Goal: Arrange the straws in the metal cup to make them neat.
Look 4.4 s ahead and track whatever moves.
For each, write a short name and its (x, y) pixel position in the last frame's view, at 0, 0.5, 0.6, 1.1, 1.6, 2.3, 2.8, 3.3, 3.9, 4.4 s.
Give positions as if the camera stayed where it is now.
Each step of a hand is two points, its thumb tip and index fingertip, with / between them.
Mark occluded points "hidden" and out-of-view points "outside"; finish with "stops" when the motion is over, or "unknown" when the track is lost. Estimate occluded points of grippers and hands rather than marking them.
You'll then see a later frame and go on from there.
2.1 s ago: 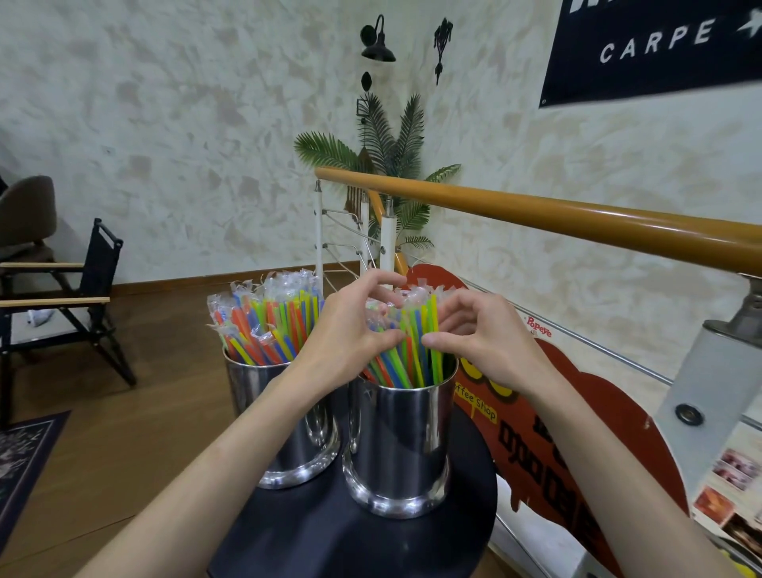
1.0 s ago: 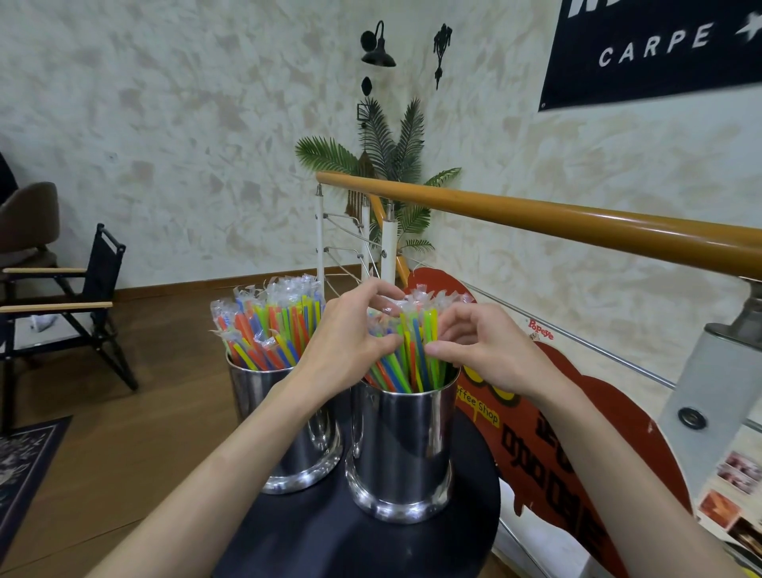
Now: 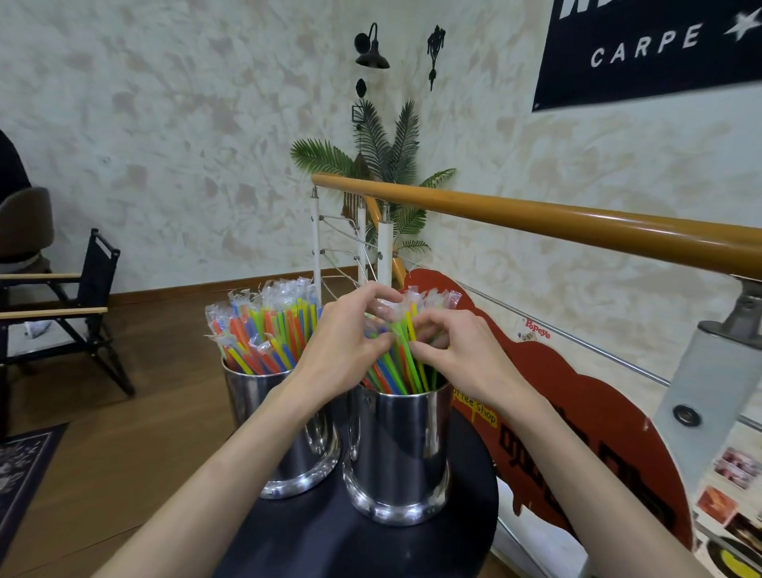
bunch of green and yellow wrapped straws: (411, 334) (412, 332) (411, 332) (416, 335) (418, 331) (438, 317) (424, 322) (421, 292) (403, 289) (397, 288)
left hand: (393, 334)/(403, 300) (397, 333)/(402, 295) (401, 333)/(403, 293) (401, 329)/(405, 292) (401, 330)/(408, 301) (407, 287)/(413, 287) (397, 316)/(383, 305) (436, 343)/(398, 355) (407, 318)/(398, 333) (417, 319)/(381, 347)
right hand: (405, 341)/(401, 329) (406, 343)/(400, 334) (405, 348)/(404, 336) (407, 347)/(408, 351) (409, 338)/(403, 332) (429, 291)/(425, 294) (415, 299)/(417, 303) (414, 264)/(409, 262) (408, 304)/(398, 301) (420, 304)/(380, 300)

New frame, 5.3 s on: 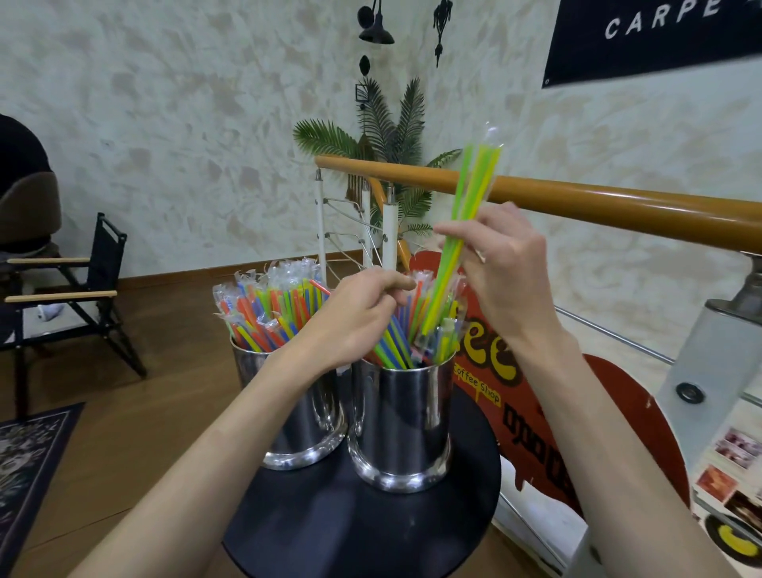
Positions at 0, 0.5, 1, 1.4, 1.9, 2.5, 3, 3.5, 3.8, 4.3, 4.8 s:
bunch of green and yellow wrapped straws: (457, 236) (446, 233) (409, 272) (401, 297) (407, 317) (405, 339) hidden hidden hidden hidden hidden
left hand: (381, 296)/(411, 284) (370, 286)/(400, 280) (401, 243)/(383, 202) (400, 254)/(397, 256) (418, 271)/(389, 220) (414, 284)/(419, 287) (418, 320)/(424, 277) (438, 315)/(420, 312) (410, 297)/(392, 297) (408, 311)/(397, 310) (412, 314)/(400, 318)
right hand: (457, 239)/(445, 223) (432, 224)/(425, 215) (389, 303)/(408, 321) (387, 326)/(425, 333) (403, 313)/(415, 319) (428, 279)/(412, 285) (478, 347)/(463, 313) (435, 328)/(442, 328) (426, 303)/(434, 308) (425, 317)/(429, 321) (432, 327)/(432, 336)

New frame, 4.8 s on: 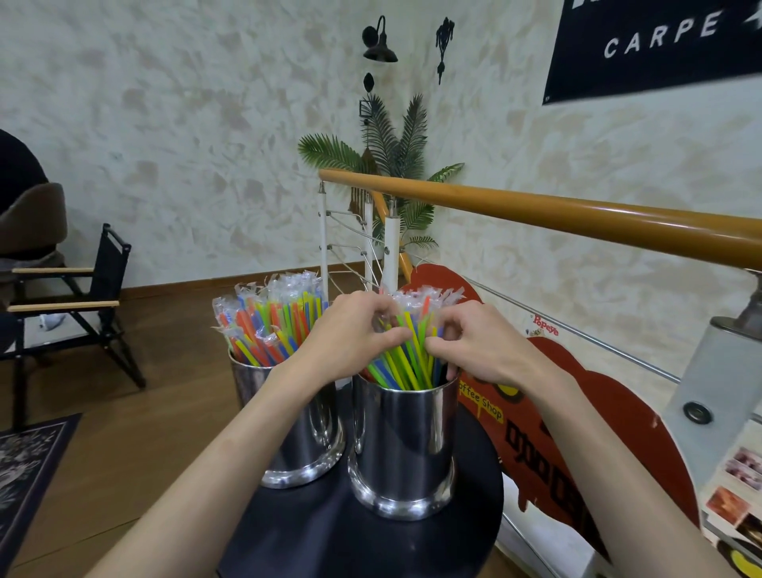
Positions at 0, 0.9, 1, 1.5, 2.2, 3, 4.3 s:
small bunch of green and yellow wrapped straws: hidden hidden hidden hidden hidden (418, 334) (413, 318)
left hand: (413, 329)/(400, 333) (417, 330)/(402, 330) (415, 329)/(400, 331) (418, 328)/(401, 328) (416, 322)/(404, 320) (408, 317)/(407, 311) (407, 289)/(402, 300)
right hand: (433, 342)/(432, 351) (414, 353)/(432, 348) (423, 357)/(428, 349) (428, 333)/(430, 339) (415, 331)/(422, 332) (418, 329)/(427, 326) (410, 321)/(426, 337)

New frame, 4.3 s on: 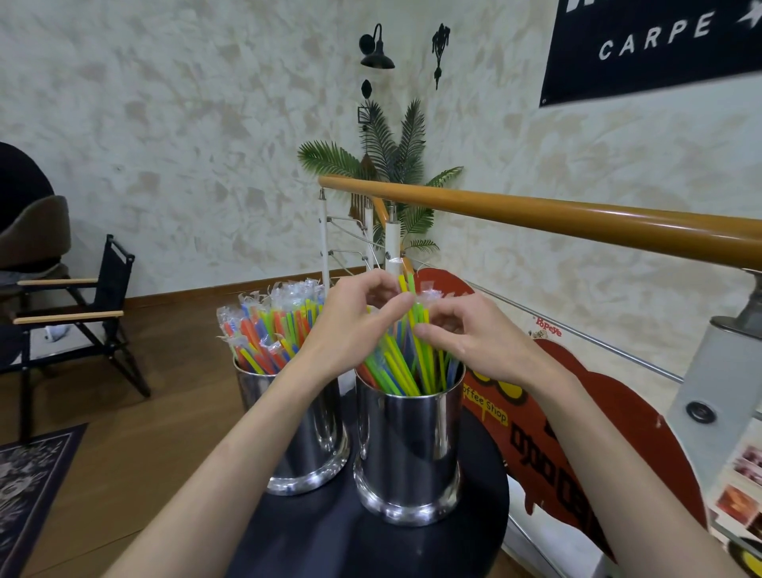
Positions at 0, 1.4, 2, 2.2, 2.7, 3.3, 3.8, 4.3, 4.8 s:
small bunch of green and yellow wrapped straws: (416, 324) (437, 317) (425, 295) (421, 287) (423, 268) (453, 250) (460, 230) (410, 293) (415, 356)
left hand: (409, 295)/(404, 306) (402, 336)/(413, 324) (427, 330)/(407, 349) (422, 322)/(402, 344) (428, 306)/(410, 327) (384, 317)/(407, 300) (374, 309)/(398, 300) (402, 287)/(381, 229) (404, 315)/(409, 314)
right hand: (412, 326)/(428, 342) (435, 292)/(434, 292) (420, 267)/(443, 249) (421, 288)/(441, 279) (438, 288)/(399, 266) (459, 249)/(442, 225) (436, 235)/(447, 267) (392, 323)/(414, 337) (408, 344)/(407, 289)

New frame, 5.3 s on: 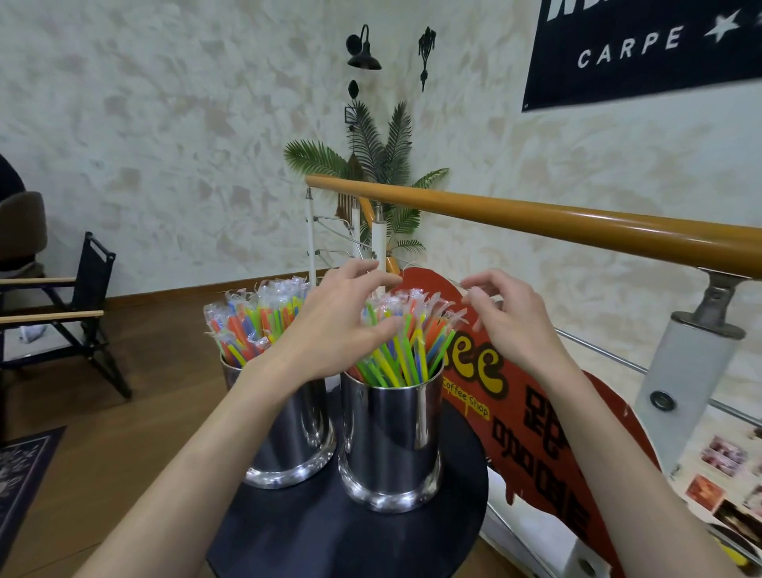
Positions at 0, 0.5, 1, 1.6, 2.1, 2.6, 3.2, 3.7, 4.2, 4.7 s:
left hand: (404, 314)/(401, 278) (430, 338)/(406, 294) (401, 332)/(403, 302) (407, 329)/(407, 310) (414, 325)/(411, 305) (421, 327)/(414, 317) (413, 308)/(411, 307) (411, 305)/(407, 301) stops
right hand: (474, 286)/(461, 282) (439, 349)/(432, 324) (448, 360)/(438, 332) (418, 344)/(429, 326) (429, 332)/(415, 321) (424, 338)/(418, 324) (417, 321)/(424, 310) (409, 313)/(422, 301) (414, 313)/(418, 301) (421, 313)/(425, 318)

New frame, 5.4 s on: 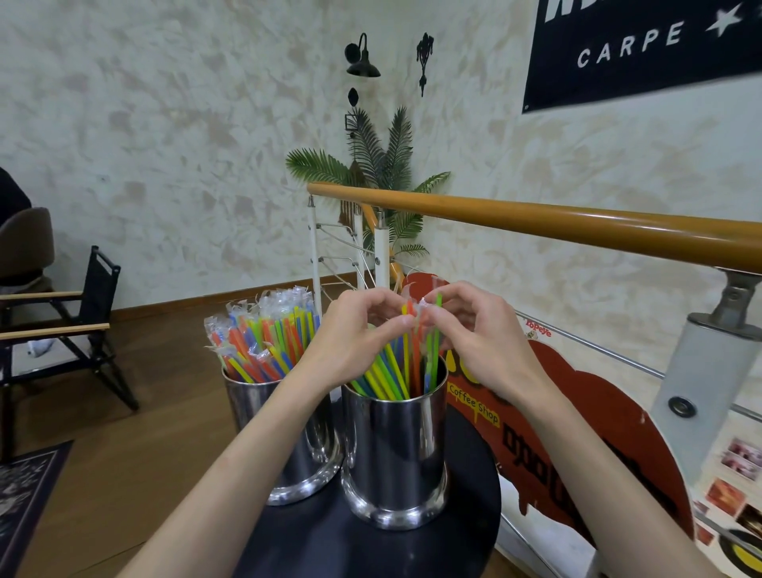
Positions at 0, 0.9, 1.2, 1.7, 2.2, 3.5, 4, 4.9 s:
bunch of red, yellow and green wrapped straws: (416, 341) (410, 334) (403, 326) (408, 302) (419, 285) (398, 329) hidden hidden
left hand: (414, 318)/(418, 314) (414, 305)/(412, 300) (401, 290)/(401, 290) (378, 251)/(394, 272) (370, 315)/(383, 315) (399, 282)/(394, 249) (411, 337)/(408, 332) (434, 351)/(415, 346)
right hand: (426, 305)/(423, 303) (407, 319)/(423, 313) (417, 322)/(418, 317) (437, 328)/(396, 324) (424, 302)/(403, 287) (382, 353)/(412, 356) (453, 291)/(444, 285) (439, 375)/(438, 338)

